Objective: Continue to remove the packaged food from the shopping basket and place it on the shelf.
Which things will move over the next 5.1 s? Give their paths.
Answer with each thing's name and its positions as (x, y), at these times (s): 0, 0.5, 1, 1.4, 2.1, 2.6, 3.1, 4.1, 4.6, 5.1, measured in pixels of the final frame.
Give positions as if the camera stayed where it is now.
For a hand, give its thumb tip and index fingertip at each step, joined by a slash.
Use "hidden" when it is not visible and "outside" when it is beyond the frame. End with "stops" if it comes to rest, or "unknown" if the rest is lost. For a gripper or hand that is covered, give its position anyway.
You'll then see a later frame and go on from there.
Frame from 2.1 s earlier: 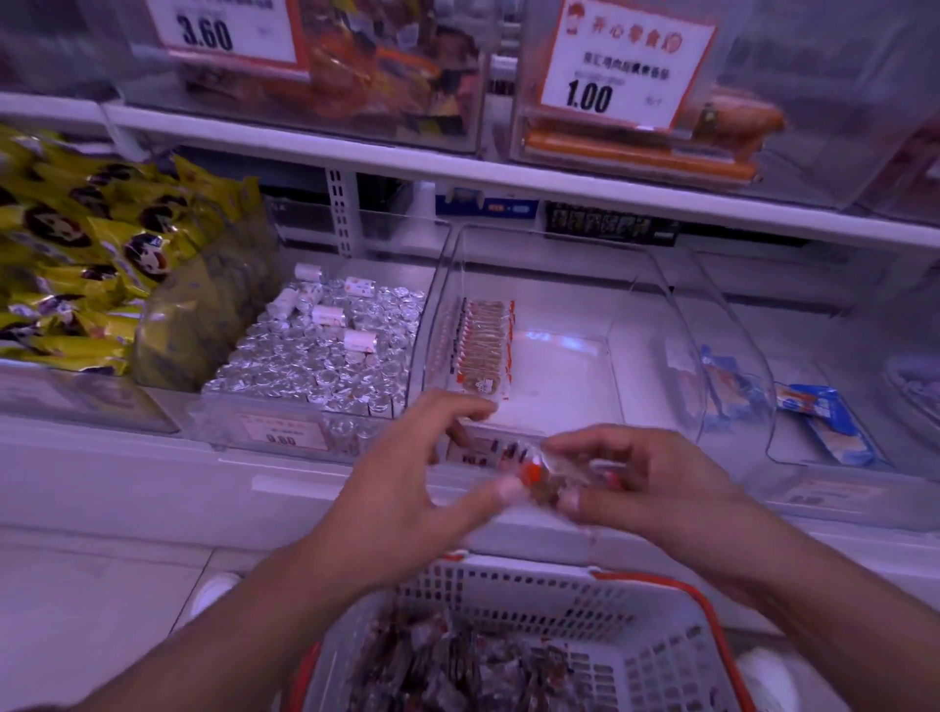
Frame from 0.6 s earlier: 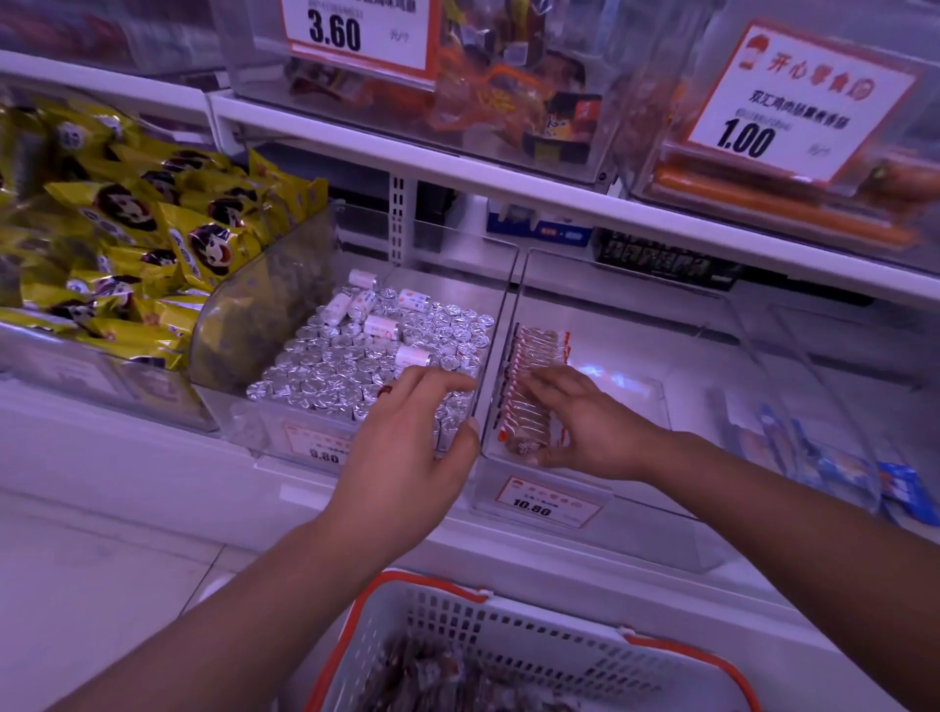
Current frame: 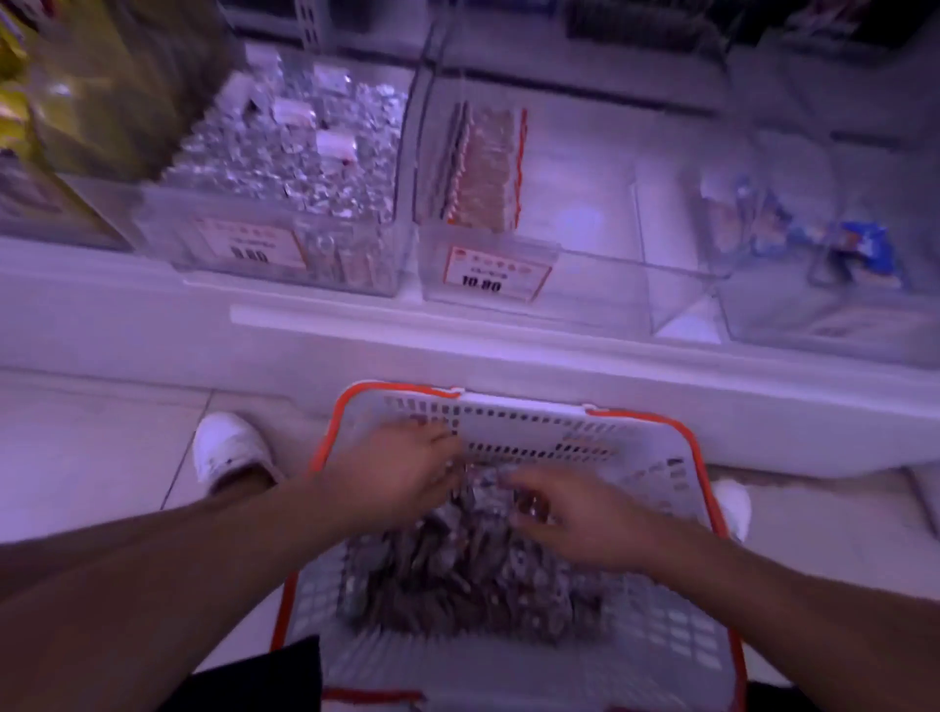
small clear-wrapped brown snack packets: hidden hidden hidden (482, 509) (611, 405) (515, 377) (500, 336) (630, 246) (471, 200) (467, 214)
left hand: (454, 477)/(456, 458) (459, 562)/(463, 508) (463, 570)/(463, 562) (459, 527)/(454, 510) (494, 356)/(514, 367) (522, 336)/(546, 363) (504, 350)/(489, 321) (487, 244)/(510, 215) (359, 169)/(371, 124) (371, 176)/(380, 128)
right hand: (519, 512)/(497, 490) (469, 586)/(469, 519) (476, 585)/(473, 522) (484, 550)/(487, 551) (634, 416)/(608, 425) (617, 398)/(559, 351) (593, 377)/(580, 364) (606, 305)/(593, 254) (474, 241)/(467, 213) (484, 250)/(459, 177)

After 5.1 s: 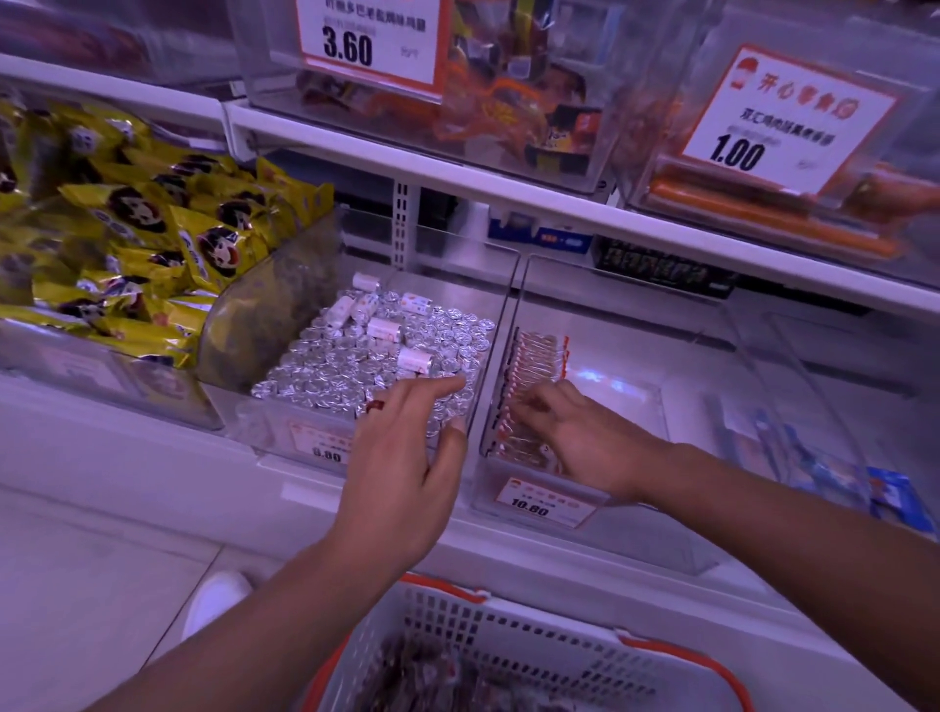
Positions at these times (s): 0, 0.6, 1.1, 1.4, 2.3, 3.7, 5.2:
small clear-wrapped brown snack packets: hidden hidden hidden hidden hidden outside (586, 423)
left hand: (454, 419)/(465, 378) (458, 426)/(471, 388) (462, 426)/(474, 390) (464, 432)/(476, 396) (525, 607)/(543, 594) outside/(457, 710) (512, 439)/(525, 403)
right hand: (531, 464)/(512, 396) (532, 444)/(507, 395) (522, 436)/(504, 389) (519, 449)/(506, 387) (715, 492)/(685, 472) outside (590, 445)/(584, 403)

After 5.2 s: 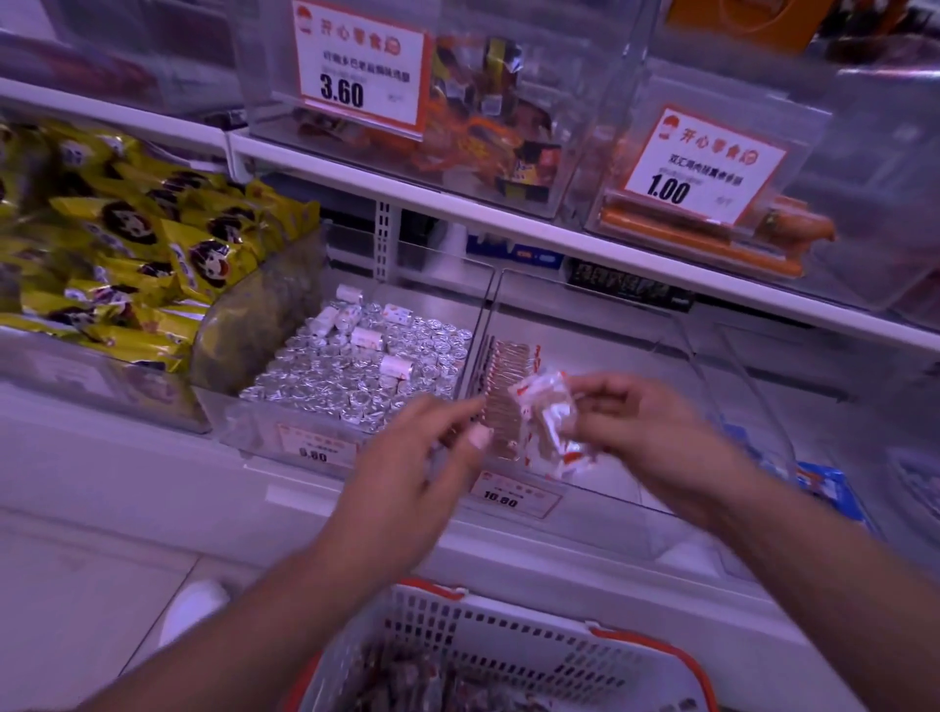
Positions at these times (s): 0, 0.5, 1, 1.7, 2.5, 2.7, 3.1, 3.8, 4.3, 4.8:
small clear-wrapped brown snack packets: (552, 421) (496, 449) (494, 456) (503, 446) stops
small clear-wrapped brown snack packets: hidden hidden hidden hidden hidden hidden hidden outside (569, 652) (598, 595)
left hand: (485, 433)/(497, 402) (435, 425)/(448, 388) (435, 429)/(446, 397) (432, 430)/(448, 400) outside/(434, 656) (460, 705)/(436, 669) outside/(444, 698) outside (578, 667)/(572, 640) (554, 562)/(553, 544)
right hand: (555, 440)/(550, 403) (509, 461)/(482, 462) (519, 457)/(503, 463) (524, 436)/(521, 447) outside/(477, 681) outside/(476, 680) outside/(494, 708) outside (558, 651)/(540, 627) (595, 594)/(588, 587)

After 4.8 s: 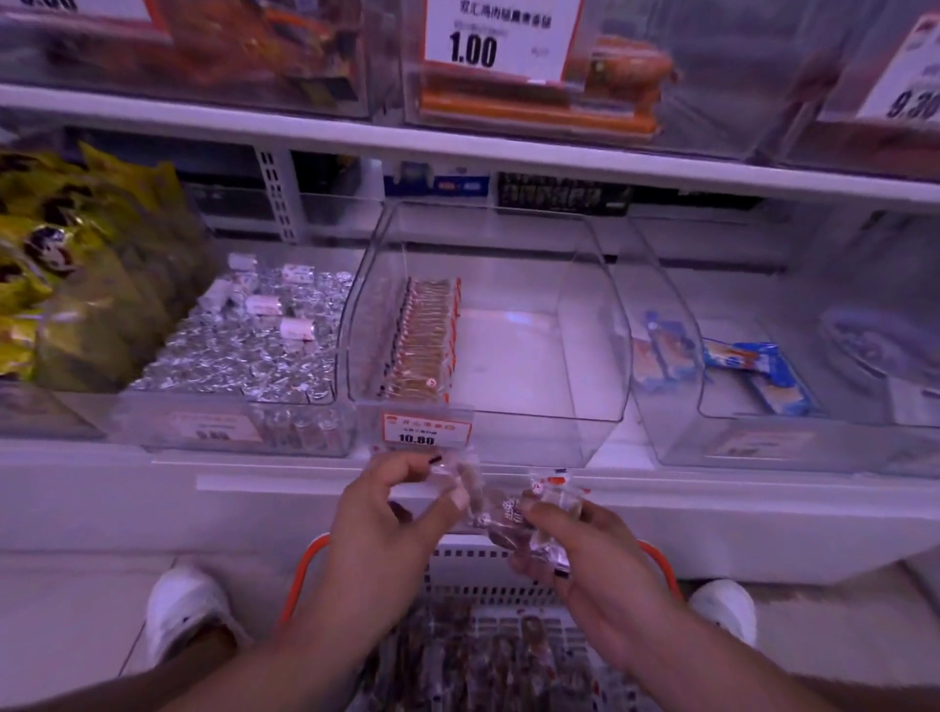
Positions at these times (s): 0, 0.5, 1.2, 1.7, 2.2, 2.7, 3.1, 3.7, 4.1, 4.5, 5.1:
small clear-wrapped brown snack packets: (514, 511) (507, 501) (463, 521) (470, 515) (480, 514) (462, 552) (478, 537) (471, 541) (454, 527) (454, 533) (468, 508)
left hand: (464, 489)/(457, 473) (464, 531)/(498, 482) (450, 476)/(448, 456) (469, 515)/(447, 454) (469, 510)/(475, 470) (447, 487)/(463, 518) (449, 517)/(454, 483) (467, 502)/(462, 477) (455, 496)/(449, 470) (440, 468)/(442, 459) (476, 504)/(468, 444)
right hand: (516, 510)/(512, 506) (502, 486)/(483, 465) (461, 527)/(436, 529) (487, 508)/(465, 502) (495, 501)/(486, 491) (493, 558)/(493, 551) (494, 496)/(487, 499) (488, 491)/(473, 510) (508, 500)/(493, 469) (477, 526)/(475, 486) (487, 499)/(442, 489)

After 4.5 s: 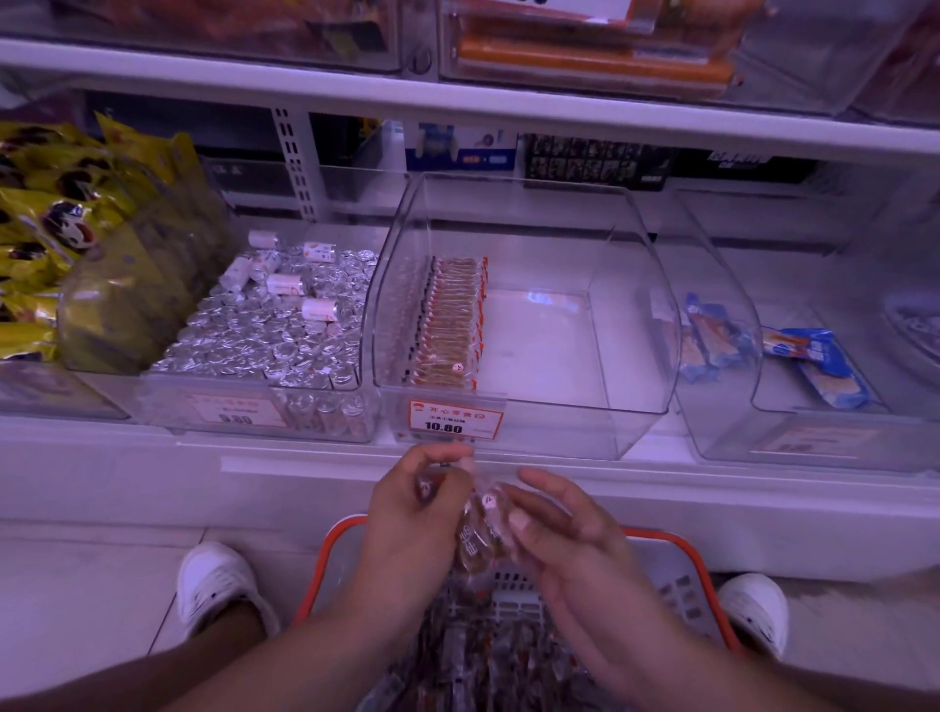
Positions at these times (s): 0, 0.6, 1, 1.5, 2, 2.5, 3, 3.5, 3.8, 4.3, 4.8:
small clear-wrapped brown snack packets: (483, 527) (500, 503) (523, 477) (527, 271) (515, 281) stops
left hand: (469, 459)/(472, 449) (510, 500)/(500, 434) (520, 480)/(515, 380) (395, 328)/(375, 256) (394, 331)/(374, 257) (394, 333)/(374, 257) (394, 331)/(372, 256) (395, 331)/(373, 253) (396, 333)/(375, 262) (440, 681)/(443, 662) (505, 675)/(482, 616)
right hand: (510, 522)/(506, 478) (521, 495)/(473, 482) (539, 469)/(495, 463) (518, 275)/(527, 266) (535, 295)/(531, 279) (530, 296)/(514, 272) (529, 289)/(512, 274) (514, 297)/(526, 268) (511, 264)/(518, 239) outside (524, 652)/(559, 596)

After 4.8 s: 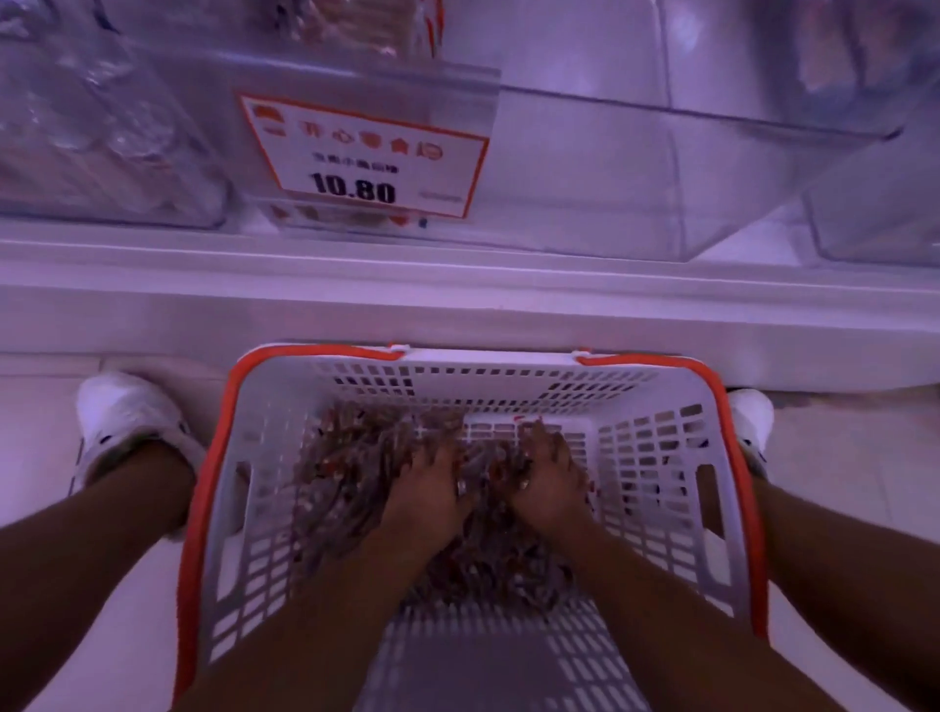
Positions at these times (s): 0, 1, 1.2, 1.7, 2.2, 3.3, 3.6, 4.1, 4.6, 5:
small clear-wrapped brown snack packets: hidden (443, 450) (435, 447) (443, 458) (482, 456) (483, 352) (460, 369) (474, 389) (488, 344) (522, 387)
left hand: (475, 496)/(450, 440) (434, 487)/(440, 447) (429, 482)/(445, 443) (427, 482)/(438, 458) (457, 448)/(464, 448) (419, 315)/(456, 299) (432, 306)/(440, 287) (423, 287)/(497, 307) (495, 397)/(500, 343) (454, 313)/(510, 350)
right hand: (496, 473)/(537, 418) (423, 459)/(438, 445) (419, 459)/(447, 427) (454, 472)/(458, 448) (477, 438)/(473, 421) (592, 332)/(655, 173) (519, 388)/(486, 374) (529, 352)/(515, 395) (521, 358)/(484, 357) (544, 436)/(531, 311)

